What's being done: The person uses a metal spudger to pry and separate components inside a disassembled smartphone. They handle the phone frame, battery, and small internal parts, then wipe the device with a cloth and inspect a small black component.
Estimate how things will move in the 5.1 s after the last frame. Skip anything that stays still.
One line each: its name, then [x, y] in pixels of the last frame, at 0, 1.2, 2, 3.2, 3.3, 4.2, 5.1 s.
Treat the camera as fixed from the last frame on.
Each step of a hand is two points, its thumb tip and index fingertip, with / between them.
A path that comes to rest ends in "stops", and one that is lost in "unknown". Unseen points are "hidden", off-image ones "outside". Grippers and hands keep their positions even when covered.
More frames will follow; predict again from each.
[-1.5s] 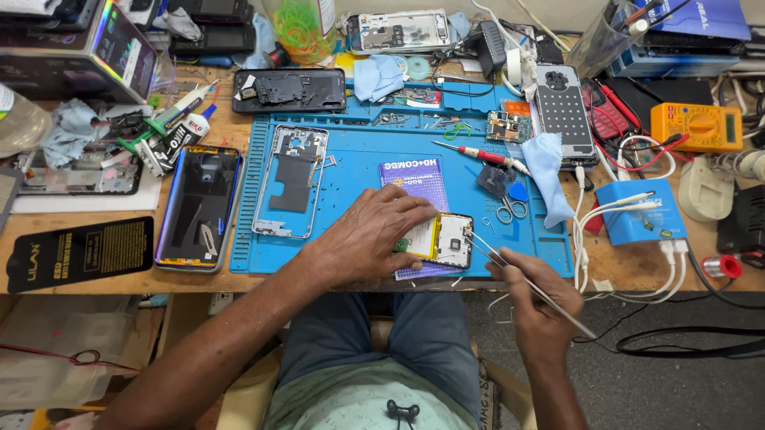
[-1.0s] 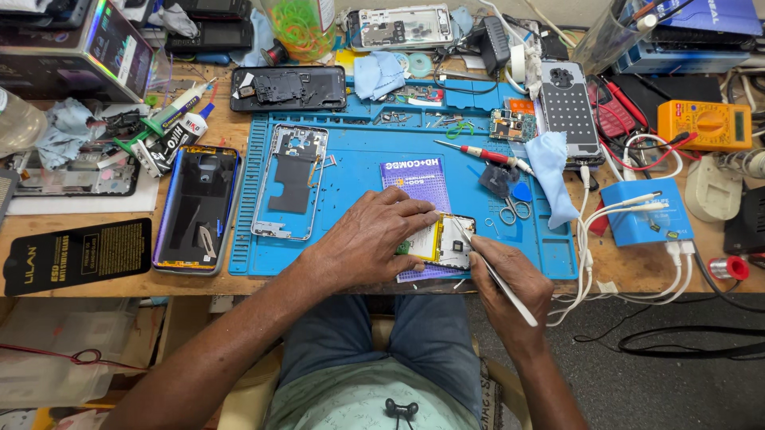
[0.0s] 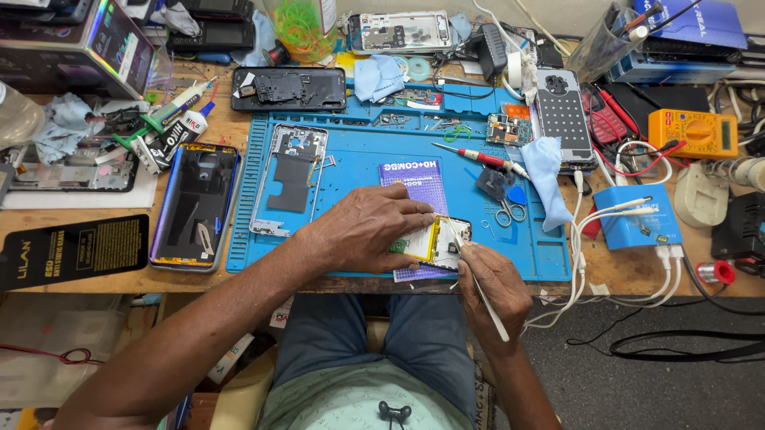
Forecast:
disassembled smartphone with battery: [430, 239] [428, 235] [431, 231] [435, 223] stops
long metal tweezers (spudger): [480, 290] [480, 285] [515, 283] [565, 241] [566, 241] [550, 206] [540, 227]
left hand: [410, 270]/[435, 213] [446, 207]/[438, 199] [409, 267]/[413, 196] [410, 216]/[419, 210] stops
right hand: [461, 261]/[464, 247] [455, 273]/[463, 253] [498, 264]/[502, 241] [495, 229]/[506, 218] [495, 229]/[506, 218] [510, 210]/[514, 198] [498, 222]/[509, 214]

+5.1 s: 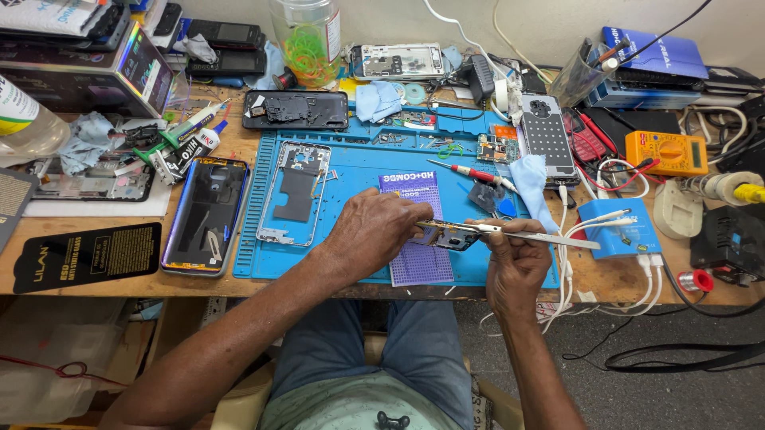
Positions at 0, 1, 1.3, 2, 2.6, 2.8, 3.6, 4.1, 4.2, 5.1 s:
disassembled smartphone with battery: [435, 233] [435, 234] [435, 234] [436, 234] [437, 237] [439, 204] [435, 244] [429, 243] [430, 244] [416, 240]
long metal tweezers (spudger): [532, 236] [526, 243] [523, 244] [519, 236] [565, 245] [579, 302] [486, 315] [577, 330] [552, 307] [496, 276]
left hand: [413, 229]/[421, 222] [419, 230]/[428, 218] [422, 234]/[426, 223] [421, 233]/[423, 223] [416, 233]/[425, 222] [417, 213]/[421, 199] [413, 229]/[410, 166] [412, 237]/[412, 210] [414, 240]/[405, 211] [412, 243]/[401, 218]
right hand: [495, 233]/[504, 226] [484, 237]/[497, 230] [483, 238]/[497, 231] [487, 233]/[497, 226] [546, 239]/[553, 233] [557, 257]/[554, 244] [462, 283]/[482, 298] [584, 302]/[538, 263] [511, 260]/[503, 246] [442, 256]/[438, 237]

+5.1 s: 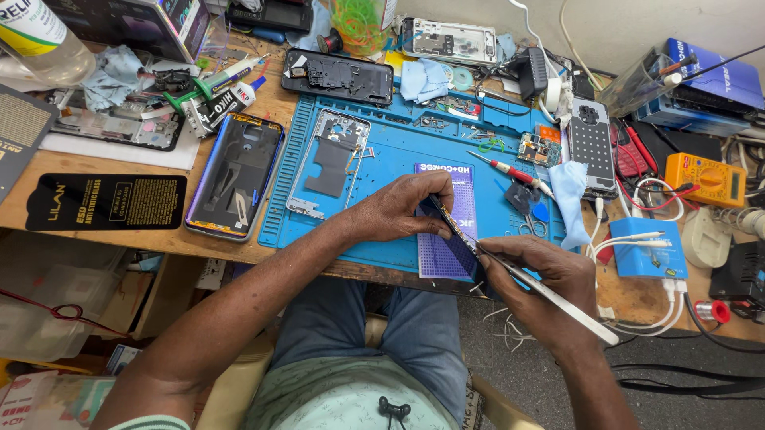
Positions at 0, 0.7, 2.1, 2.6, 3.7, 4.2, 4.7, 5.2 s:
long metal tweezers (spudger): [545, 291] [543, 289] [541, 288] [540, 284] [507, 309] [509, 303] stops
right hand: [486, 261]/[485, 240] [483, 261]/[481, 240] [478, 259]/[476, 241] [478, 254]/[478, 237] [465, 262]/[469, 249] stops

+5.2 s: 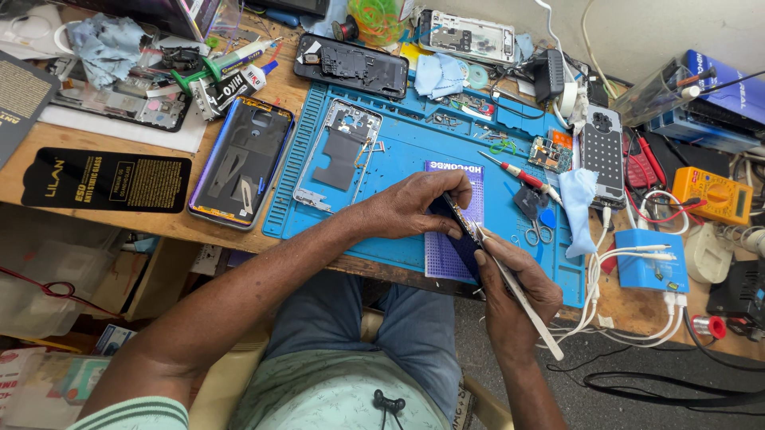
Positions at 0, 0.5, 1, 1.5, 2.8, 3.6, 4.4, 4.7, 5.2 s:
long metal tweezers (spudger): [520, 299] [520, 266] [494, 241] [588, 243] [528, 309] [520, 304] [515, 283] [517, 288] [515, 278]
left hand: [459, 241]/[460, 207] [459, 240]/[482, 175] [456, 239]/[483, 166] [457, 240]/[482, 179] [452, 238]/[450, 207] stops
right hand: [481, 257]/[488, 243] [484, 222]/[488, 206] [470, 202]/[476, 207] [565, 207]/[561, 202] [481, 266]/[488, 247] [473, 256]/[479, 242] [465, 243]/[472, 225] stops

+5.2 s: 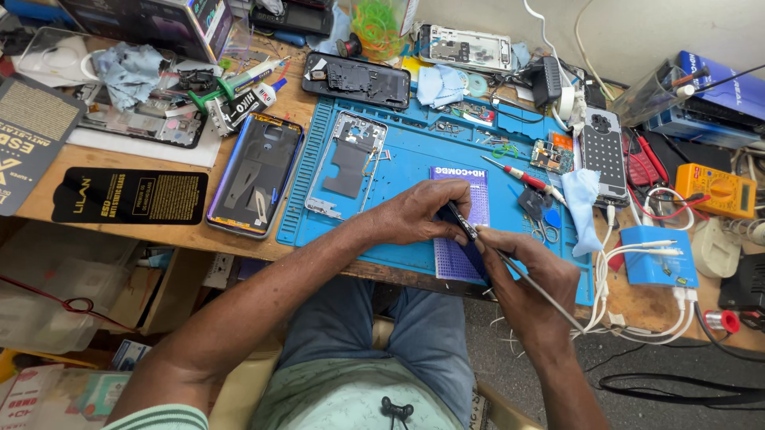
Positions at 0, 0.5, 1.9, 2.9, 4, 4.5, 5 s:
long metal tweezers (spudger): [533, 284] [537, 286] [539, 287] [546, 285] [544, 303] [553, 308] [545, 320]
right hand: [484, 249]/[487, 231] [485, 248]/[489, 233] [484, 245]/[486, 232] [485, 248]/[487, 235] [489, 261]/[492, 247] [493, 261]/[496, 248] [491, 268]/[496, 256]

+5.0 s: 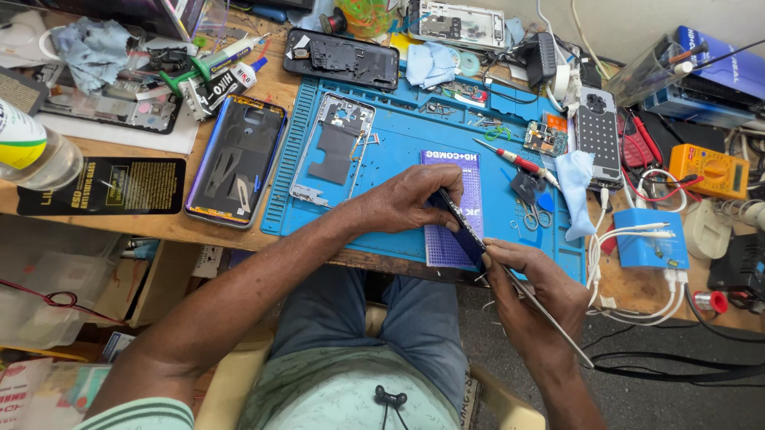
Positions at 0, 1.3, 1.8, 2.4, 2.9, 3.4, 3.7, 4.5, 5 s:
disassembled smartphone with battery: [464, 232] [462, 230] [467, 231] [469, 228] [478, 230] [499, 239] [498, 245] [507, 229] [508, 214]
long metal tweezers (spudger): [543, 311] [547, 305] [540, 308] [545, 248] [548, 215] [548, 215] [548, 215] [548, 215] hidden
left hand: [456, 231]/[453, 202] [456, 232]/[454, 201] [459, 231]/[455, 201] [449, 220]/[444, 188] [458, 223]/[456, 190] [476, 223]/[475, 195] [483, 227]/[502, 175] [487, 219]/[481, 188] [482, 208]/[481, 176]
right hand: [487, 258]/[492, 246] [486, 252]/[492, 237] [488, 254]/[494, 241] [547, 233]/[548, 236] [676, 180]/[677, 172] [540, 108]/[542, 87] [429, 130]/[412, 102] [731, 141]/[733, 136] [560, 190]/[561, 181]

